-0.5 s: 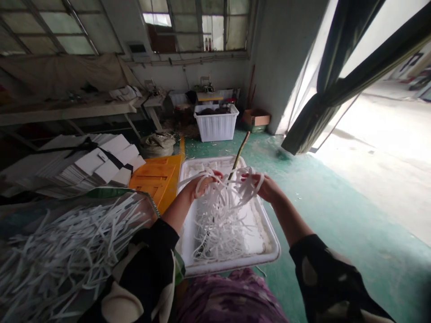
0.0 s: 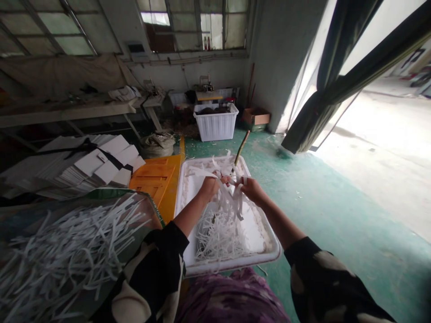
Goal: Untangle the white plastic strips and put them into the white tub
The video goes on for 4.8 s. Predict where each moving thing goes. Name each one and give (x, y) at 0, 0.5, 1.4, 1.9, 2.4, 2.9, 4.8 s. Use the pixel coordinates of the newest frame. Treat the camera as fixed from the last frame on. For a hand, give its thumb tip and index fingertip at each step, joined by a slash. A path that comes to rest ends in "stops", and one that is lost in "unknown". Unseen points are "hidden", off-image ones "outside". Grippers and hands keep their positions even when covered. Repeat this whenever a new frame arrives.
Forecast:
bunch of white plastic strips: (228, 187) (224, 188) (227, 195) (229, 196) (226, 195) (230, 194) (250, 216)
left hand: (231, 177)/(228, 177) (220, 174)/(220, 174) (232, 190)/(230, 186) (223, 183)/(228, 182) (222, 183)/(223, 188) (203, 171)/(202, 173) (220, 205)/(218, 193)
right hand: (236, 186)/(235, 186) (236, 191)/(237, 191) (230, 189)/(231, 190) (236, 186)/(239, 188) (225, 193)/(227, 196) (236, 189)/(240, 194) (239, 200)/(240, 201)

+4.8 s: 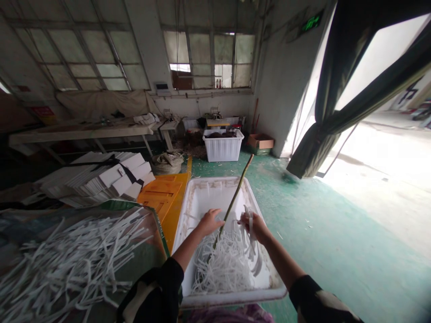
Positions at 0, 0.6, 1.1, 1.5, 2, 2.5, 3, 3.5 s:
bunch of white plastic strips: (252, 235) (247, 234) (239, 231) (240, 232) (237, 230) (242, 234) (227, 228) (210, 222)
left hand: (223, 222)/(222, 210) (236, 219)/(236, 222) (237, 226)/(235, 224) (214, 226)/(215, 228) (224, 206)/(227, 209) (242, 230)/(240, 220) (209, 214)/(211, 217) (206, 224)/(209, 224)
right hand: (241, 218)/(243, 220) (238, 219)/(235, 222) (232, 221)/(235, 224) (242, 218)/(240, 220) (237, 226)/(235, 228) (232, 221)/(232, 226) (246, 214)/(248, 217) (256, 217)/(253, 221)

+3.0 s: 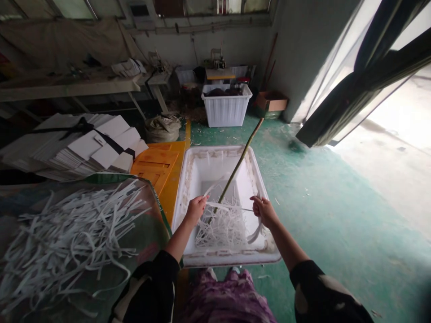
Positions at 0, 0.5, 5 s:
bunch of white plastic strips: (228, 210) (209, 200) (227, 237)
right hand: (252, 196)/(253, 199) (262, 197)/(258, 201) (235, 258)/(229, 252)

